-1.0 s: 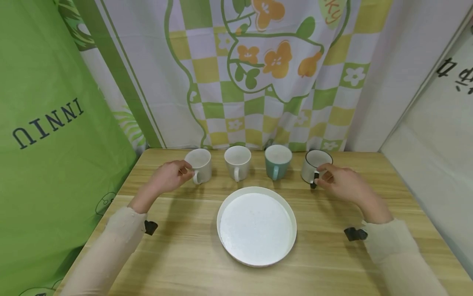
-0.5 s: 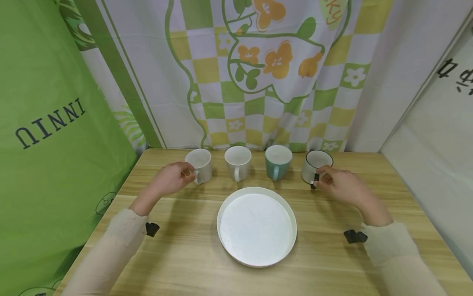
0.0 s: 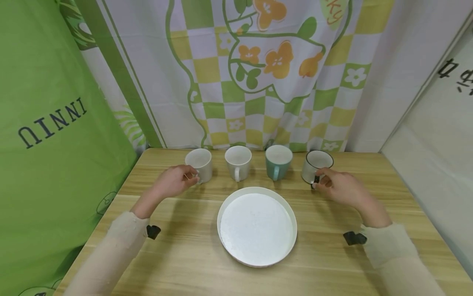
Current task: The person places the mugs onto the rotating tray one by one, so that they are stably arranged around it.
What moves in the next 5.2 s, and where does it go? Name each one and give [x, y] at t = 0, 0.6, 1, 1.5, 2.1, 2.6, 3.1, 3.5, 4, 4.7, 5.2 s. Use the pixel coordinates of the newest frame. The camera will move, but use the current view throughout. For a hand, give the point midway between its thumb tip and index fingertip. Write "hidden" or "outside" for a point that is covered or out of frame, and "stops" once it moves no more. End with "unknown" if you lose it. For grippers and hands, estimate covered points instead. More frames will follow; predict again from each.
left hand: [202, 177] [205, 180] [207, 184] [209, 187] [213, 191] [215, 195] [218, 198] [220, 201] [221, 204] [223, 208] [224, 208]
right hand: [316, 180] [314, 183] [313, 184] [312, 185] [311, 187] [311, 188] [311, 188] [311, 188] [313, 186] [319, 186] [320, 183]

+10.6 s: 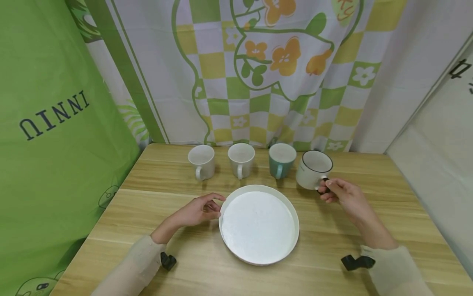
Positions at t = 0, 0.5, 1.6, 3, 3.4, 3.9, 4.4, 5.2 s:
white mug with black rim and handle: [314, 169] [310, 171] [297, 175] [271, 184] [263, 187] [256, 190] [249, 195] [242, 198]
right hand: [324, 184] [322, 186] [312, 190] [290, 197] [283, 199] [276, 202] [270, 205] [262, 208]

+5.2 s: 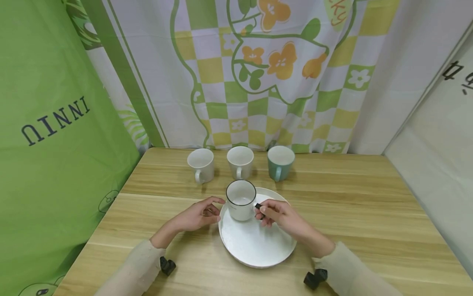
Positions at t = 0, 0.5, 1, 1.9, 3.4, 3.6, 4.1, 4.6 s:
right hand: [261, 209] [260, 211] [261, 210] [264, 195] [274, 183] [278, 180] [284, 176] [288, 174]

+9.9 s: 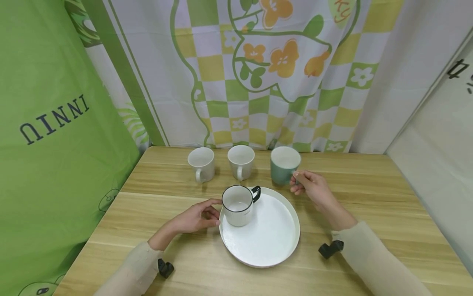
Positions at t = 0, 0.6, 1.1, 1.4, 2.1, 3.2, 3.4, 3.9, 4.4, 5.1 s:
teal mug: [285, 165] [286, 169] [283, 173] [282, 177] [278, 188] [269, 197] stops
right hand: [295, 176] [297, 181] [297, 186] [297, 191] [295, 202] [287, 209] [287, 209] [286, 207] [288, 203] [290, 194]

